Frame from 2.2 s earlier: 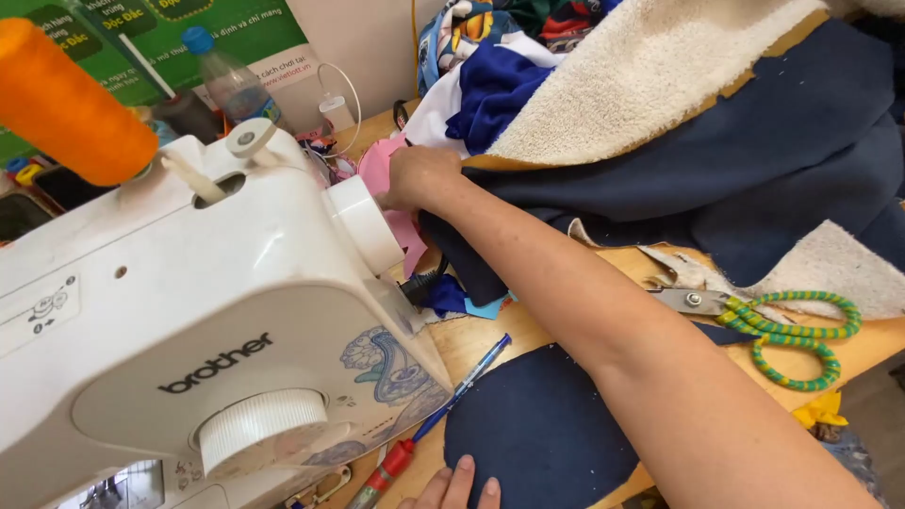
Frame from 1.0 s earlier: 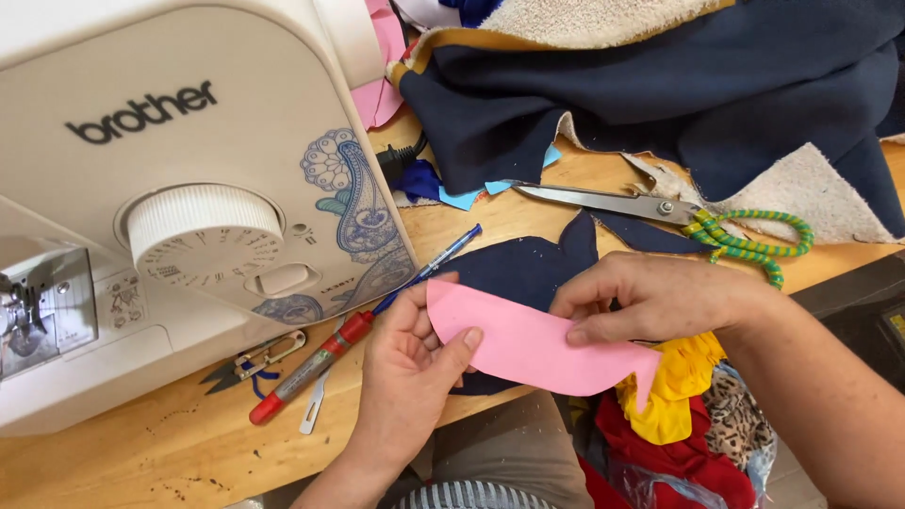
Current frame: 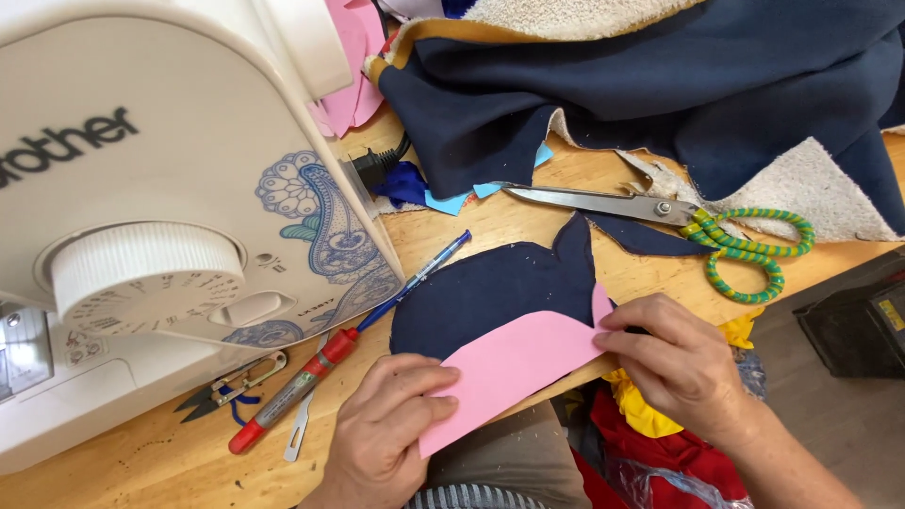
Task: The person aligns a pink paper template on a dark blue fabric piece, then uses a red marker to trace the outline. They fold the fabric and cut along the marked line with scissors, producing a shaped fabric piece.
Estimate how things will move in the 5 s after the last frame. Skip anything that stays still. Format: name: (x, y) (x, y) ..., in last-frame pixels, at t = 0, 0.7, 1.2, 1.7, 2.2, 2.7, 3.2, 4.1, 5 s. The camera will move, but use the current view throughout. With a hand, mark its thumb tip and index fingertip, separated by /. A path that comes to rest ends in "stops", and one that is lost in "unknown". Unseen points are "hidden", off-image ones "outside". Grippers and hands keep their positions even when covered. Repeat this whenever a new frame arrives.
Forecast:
pink paper template: (512, 368) (505, 349) (506, 354) (508, 357) (508, 360) (507, 361) (504, 364) (503, 357) (505, 357)
left hand: (456, 410)/(453, 405) (430, 374)/(430, 333) (430, 373)/(433, 352) (433, 374)/(436, 357) (433, 376)/(436, 361) (431, 378)/(434, 362) (430, 380)/(418, 351) (422, 369)/(402, 345) (416, 359)/(412, 363)
right hand: (620, 337)/(599, 339) (601, 308)/(601, 286) (592, 309)/(594, 294) (593, 310)/(595, 298) (590, 314)/(592, 306) (592, 317)/(597, 295) (593, 314)/(606, 289) stops

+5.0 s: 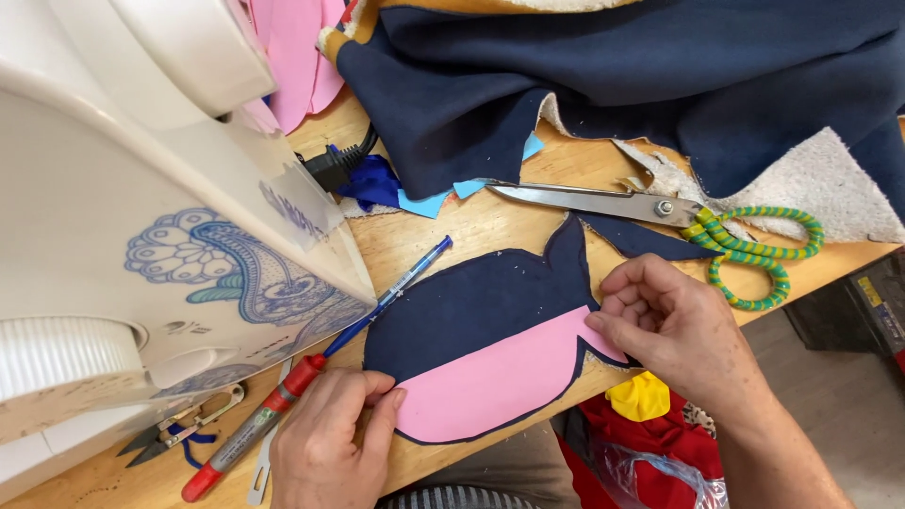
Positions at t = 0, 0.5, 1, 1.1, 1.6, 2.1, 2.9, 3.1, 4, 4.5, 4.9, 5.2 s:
left hand: (393, 389)/(389, 393) (391, 385)/(387, 387) (392, 383)/(390, 391) (391, 381)/(390, 392) (391, 380)/(387, 388) (391, 379)/(382, 377) (395, 381)/(386, 370) (395, 381)/(386, 373) (375, 398)/(360, 371) (377, 403)/(367, 374) (389, 452)/(398, 422) (450, 400)/(430, 359)
right hand: (590, 324)/(601, 303) (594, 325)/(604, 307) (591, 324)/(602, 305) (586, 327)/(602, 308) (587, 328)/(600, 313) (586, 333)/(598, 315) (589, 334)/(594, 314) (585, 330)/(579, 313) stops

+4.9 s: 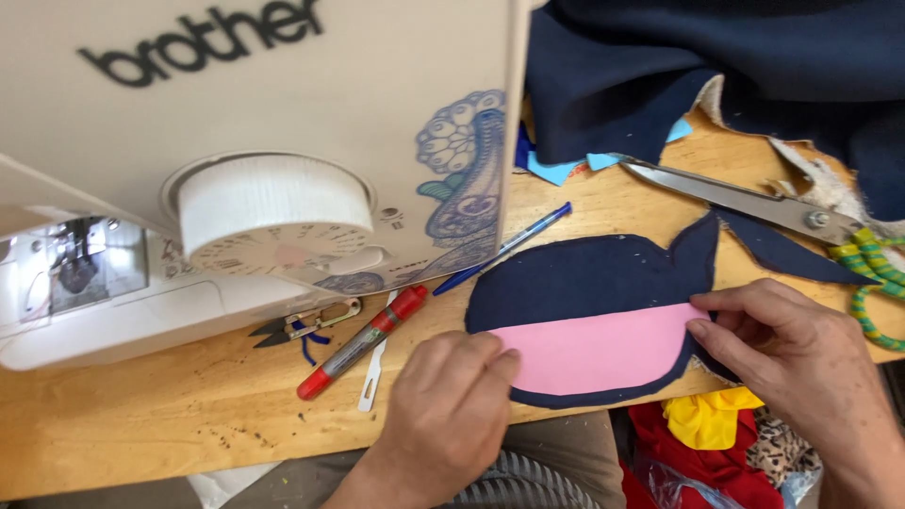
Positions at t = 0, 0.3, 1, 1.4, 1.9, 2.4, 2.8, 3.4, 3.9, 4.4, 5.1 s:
pink paper template: (594, 352) (609, 350) (602, 357) (606, 353) (590, 345) (542, 326) (518, 322) (496, 293) (499, 287) (484, 297) (565, 287)
dark blue fish-shaped fabric piece: (587, 303) (587, 303) (607, 309) (612, 397) (595, 391) (502, 371) (499, 358) (698, 323) (679, 334) (661, 327) (668, 306)
left hand: (504, 379)/(514, 356) (548, 356)/(540, 312) (545, 363)/(529, 344) (539, 350)/(518, 322) (525, 340)/(524, 308) (698, 406)/(701, 377) (715, 353)/(694, 356) (700, 306)/(700, 303) (688, 302)/(695, 306) (681, 308)/(682, 305) (635, 292)/(653, 264)
right hand: (694, 328)/(696, 309) (699, 327)/(700, 303) (676, 326)/(680, 319) (715, 344)/(723, 312) (702, 340)/(709, 325) (683, 339)/(678, 318) (678, 318)/(662, 317) (700, 332)/(684, 305) (710, 330)/(668, 326) (714, 338)/(706, 290) (750, 303)/(766, 293)

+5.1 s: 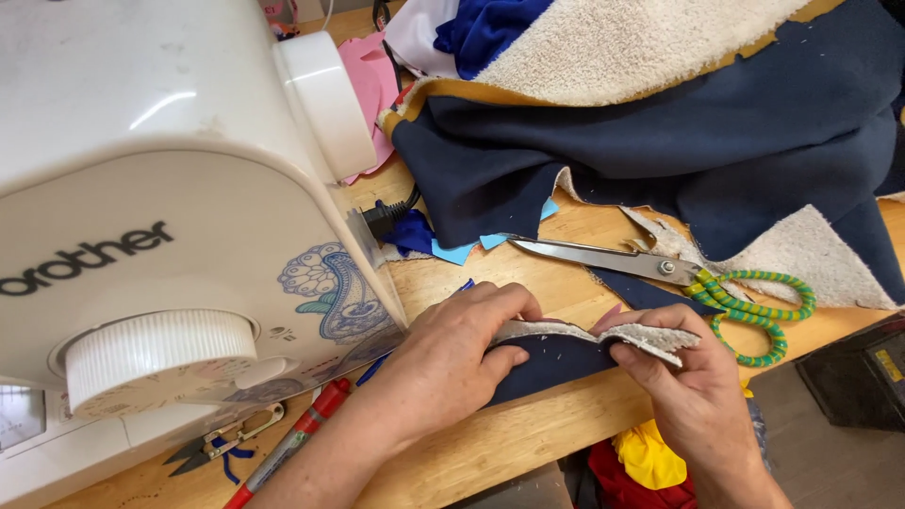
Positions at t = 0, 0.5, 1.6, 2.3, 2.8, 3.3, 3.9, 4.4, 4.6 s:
pink paper template: (462, 354) (505, 339) stops
dark blue fish-shaped fabric piece: (554, 361) (591, 369) (529, 444) (532, 473) (506, 441) stops
left hand: (524, 353)/(535, 326) (594, 369)/(578, 336) (488, 469)/(491, 474) (529, 443)/(513, 467) (436, 421)/(450, 415) (401, 421)/(401, 416) (497, 489)/(505, 426) (486, 488)/(510, 429) outside/(522, 442)
right hand: (617, 348)/(626, 337) (631, 366)/(651, 355) (619, 455)/(599, 450) (636, 482)/(614, 468) (587, 462)/(566, 441) (587, 453)/(562, 433) (588, 452)/(562, 433) (594, 445)/(563, 432) (606, 508)/(562, 437)

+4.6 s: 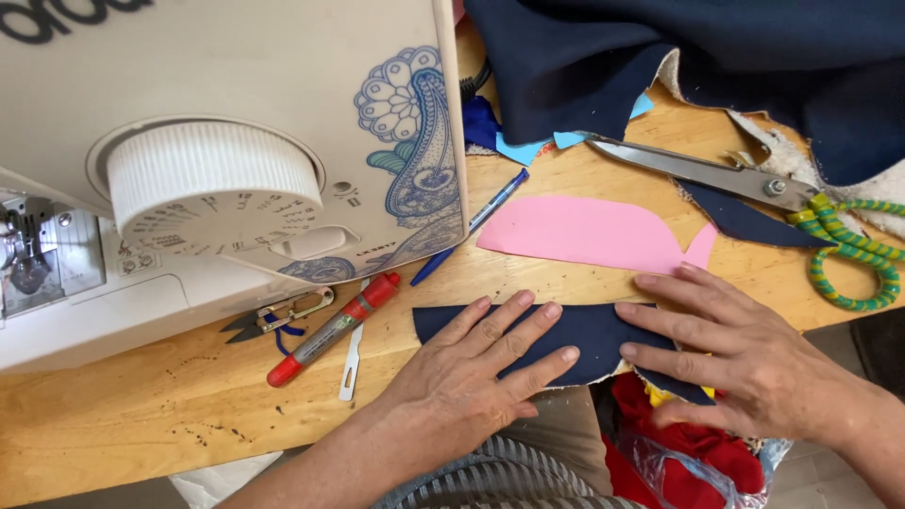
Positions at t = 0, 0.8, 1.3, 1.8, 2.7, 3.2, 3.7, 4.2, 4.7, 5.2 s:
red marker: (334, 329) (334, 329) (334, 329) (334, 329) (638, 269) (602, 279) (573, 276) (600, 254) (600, 258) (656, 248)
red marker cap: (382, 288) (382, 288) (382, 288) (382, 288) (577, 321) (552, 322) (520, 320) (432, 317) (373, 319) (373, 319)
left hand: (531, 412)/(574, 352) (439, 359)/(457, 321) (547, 431)/(534, 323) (535, 424)/(536, 328) (546, 445)/(534, 336) (528, 415)/(524, 349) (531, 341)/(490, 340) (443, 337)/(416, 326) (532, 433)/(532, 344) (516, 390)/(523, 355)
right hand: (653, 426)/(619, 352) (558, 447)/(538, 331) (555, 446)/(535, 332) (464, 459)/(431, 396) (689, 235)/(647, 224) (661, 248)/(611, 247) (554, 276)/(546, 284) (584, 250)/(570, 263) (588, 252)/(566, 259) (639, 236)/(618, 243)

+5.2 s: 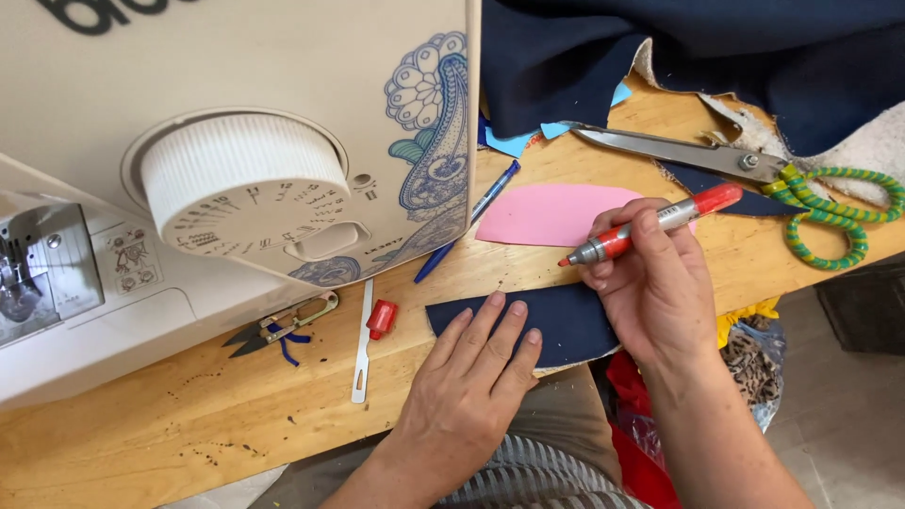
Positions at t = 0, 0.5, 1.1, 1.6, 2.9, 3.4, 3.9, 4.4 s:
dark blue fish-shaped fabric piece: (559, 328) (559, 328) (559, 328) (559, 328) (559, 328) (564, 318) (573, 314) (557, 303)
red marker: (653, 225) (643, 234) (625, 250) (522, 278) (585, 284) (756, 341) (710, 341) (775, 327)
left hand: (535, 372)/(539, 337) (538, 370)/(536, 369) (531, 382)/(506, 341) (526, 386)/(508, 334) (526, 385)/(507, 332) (549, 377)/(525, 336) (588, 391)/(578, 319) (611, 329)/(638, 303)
right hand: (641, 212)/(621, 221) (619, 231)/(607, 233) (579, 255)/(577, 245) (473, 293)/(488, 272) (524, 281)/(552, 268) (716, 340)/(720, 310) (678, 329)/(680, 315) (748, 325)/(743, 283)

